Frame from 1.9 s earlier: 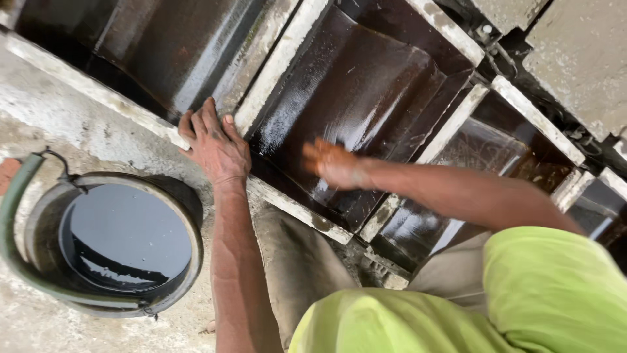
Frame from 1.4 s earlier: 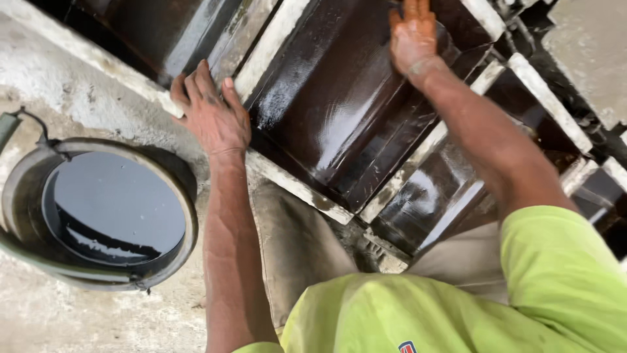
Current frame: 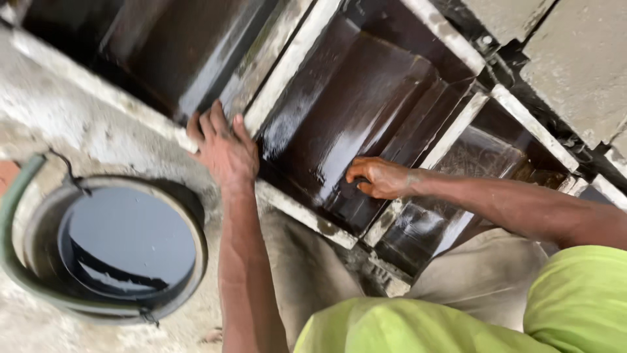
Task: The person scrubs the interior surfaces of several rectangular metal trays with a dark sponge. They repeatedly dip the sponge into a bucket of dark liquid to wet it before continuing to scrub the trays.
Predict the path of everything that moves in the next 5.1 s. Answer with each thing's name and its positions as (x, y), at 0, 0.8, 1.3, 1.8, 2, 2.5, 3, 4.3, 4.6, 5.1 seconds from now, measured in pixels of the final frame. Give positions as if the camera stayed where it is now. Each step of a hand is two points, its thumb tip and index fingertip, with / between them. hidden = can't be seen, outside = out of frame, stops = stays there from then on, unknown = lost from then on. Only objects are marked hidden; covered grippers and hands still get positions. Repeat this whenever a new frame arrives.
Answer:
dark sponge: (355, 182) (348, 2) outside (312, 71) (319, 58) (296, 89) (278, 122) (350, 10) (258, 139) (253, 150)
left hand: (240, 124)/(221, 109) (236, 120)/(217, 109) (239, 118)/(220, 106) (229, 121)/(218, 106) (222, 126)/(213, 108) (217, 125)/(203, 99) (221, 122)/(202, 102) (216, 125)/(197, 100) (211, 131)/(183, 103) (204, 139)/(174, 109)
right hand: (375, 177)/(363, 173) (354, 7)/outside (363, 6)/outside (309, 69)/(313, 58) (314, 65)/(316, 52) (302, 87)/(301, 83) (277, 126)/(277, 109) (338, 11)/outside (252, 153)/(260, 136) (255, 165)/(252, 150)

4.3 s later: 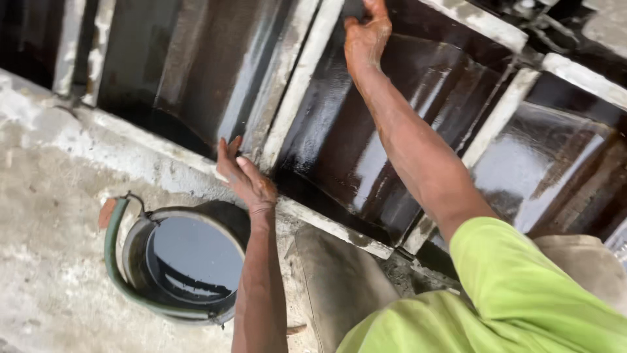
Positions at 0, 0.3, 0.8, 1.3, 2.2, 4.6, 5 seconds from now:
dark sponge: (354, 14) (287, 157) (280, 172) (282, 177) (286, 179) (432, 138) (444, 119)
left hand: (240, 159)/(221, 139) (233, 167)/(208, 146) (227, 177)/(199, 156) (227, 174)/(198, 155) (229, 169)/(218, 140) (236, 161)/(207, 147) (236, 158)/(210, 144)
right hand: (343, 18)/outside (284, 171)/(288, 154) (285, 184)/(278, 173) (285, 180)/(277, 178) (290, 172)/(277, 177) (447, 153)/(426, 139) (465, 133)/(438, 134)

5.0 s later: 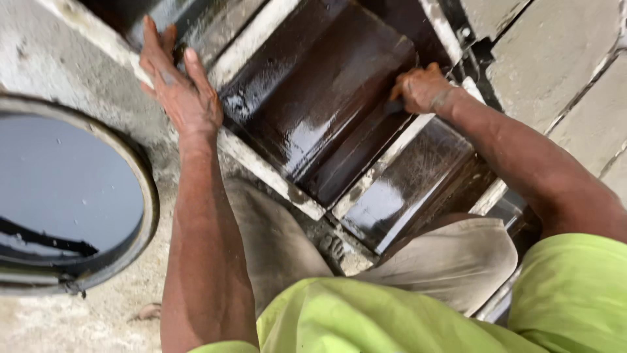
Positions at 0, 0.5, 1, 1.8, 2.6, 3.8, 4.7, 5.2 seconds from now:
dark sponge: (395, 105) (372, 123) hidden hidden outside (390, 13) hidden hidden
left hand: (188, 59)/(146, 27) (199, 55)/(173, 29) (205, 55)/(175, 31) (193, 50)/(172, 28) (186, 51)/(176, 37) (186, 59)/(172, 36) (186, 62)/(171, 37) (195, 61)/(176, 34)
right hand: (409, 121)/(386, 118) (372, 129)/(369, 137) (400, 48)/(412, 49) outside outside (387, 40)/(389, 31) (415, 81)/(418, 83) (406, 83)/(406, 84)

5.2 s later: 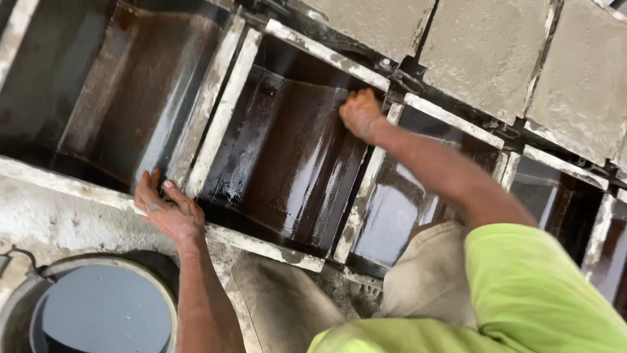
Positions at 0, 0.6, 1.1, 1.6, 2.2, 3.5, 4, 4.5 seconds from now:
left hand: (169, 188)/(150, 177) (173, 189)/(152, 178) (204, 208)/(159, 209) (199, 203)/(163, 204) (197, 204)/(162, 204) (194, 201)/(159, 200) (189, 203)/(156, 200) (186, 212)/(155, 206)
right hand: (355, 121)/(357, 121) (361, 121)/(365, 121) (361, 113)/(366, 117) (336, 204)/(337, 209) (350, 173)/(348, 173) (318, 245)/(309, 245) (276, 203)/(273, 206) unknown

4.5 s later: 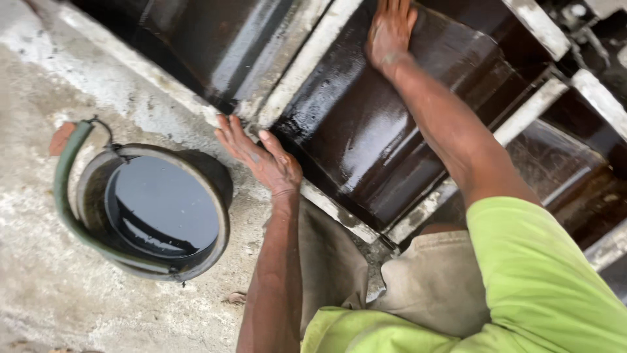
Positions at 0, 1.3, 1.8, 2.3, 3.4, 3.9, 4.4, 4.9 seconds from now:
dark sponge: hidden (543, 216) (481, 246) (556, 193) hidden hidden (196, 174) (197, 178)

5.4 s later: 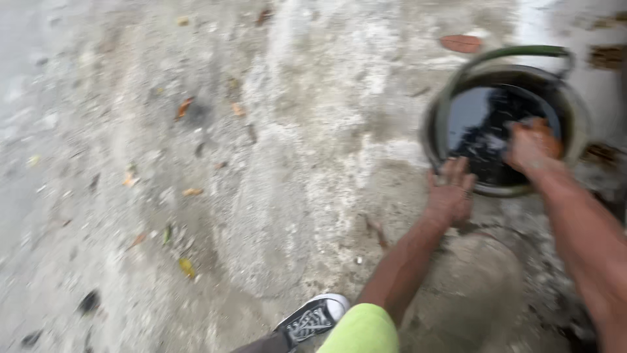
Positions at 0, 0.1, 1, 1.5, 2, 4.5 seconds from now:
dark sponge: (518, 139) (519, 139) (531, 139) (523, 137) (525, 137) hidden
left hand: (467, 203)/(476, 179) (463, 195)/(472, 182) (459, 200)/(468, 185) (463, 199)/(470, 185) (455, 201)/(461, 182) outside
right hand: (509, 159)/(507, 132) (504, 148)/(503, 132) (543, 117)/(538, 118) (529, 117)/(534, 115) (541, 119)/(531, 123) unknown

